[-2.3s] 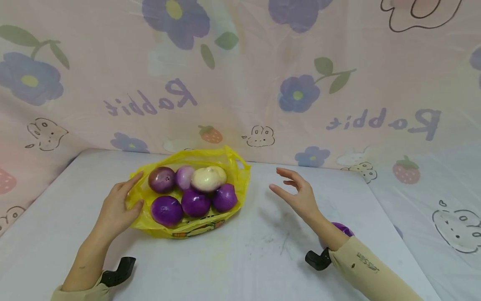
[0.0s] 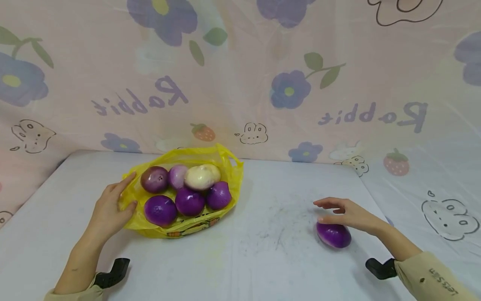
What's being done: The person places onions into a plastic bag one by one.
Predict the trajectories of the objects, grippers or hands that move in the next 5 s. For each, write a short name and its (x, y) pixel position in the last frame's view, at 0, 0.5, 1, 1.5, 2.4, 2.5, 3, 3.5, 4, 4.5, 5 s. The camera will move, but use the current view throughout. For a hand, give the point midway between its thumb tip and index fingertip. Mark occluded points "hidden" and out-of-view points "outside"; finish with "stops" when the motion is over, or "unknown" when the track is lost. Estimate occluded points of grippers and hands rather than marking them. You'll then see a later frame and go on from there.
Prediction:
purple onion: (333, 233) (333, 232) (330, 231) (316, 218) (288, 201) (284, 199) (265, 194) (245, 192) (221, 191) (199, 191) (177, 193)
right hand: (321, 213) (326, 224) (324, 227) (314, 213) (286, 197) (281, 195) (262, 190) (242, 187) (218, 185) (194, 184) (172, 186)

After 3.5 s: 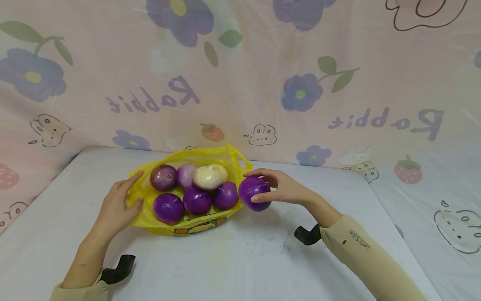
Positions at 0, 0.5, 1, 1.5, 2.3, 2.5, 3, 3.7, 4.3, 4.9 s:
purple onion: (255, 193) (231, 191) (209, 191) (187, 192) (167, 181) (166, 181) (164, 179) (156, 191) stops
right hand: (251, 188) (227, 185) (204, 183) (181, 185) (163, 174) (160, 175) (161, 170) (154, 184) (162, 181) (185, 175)

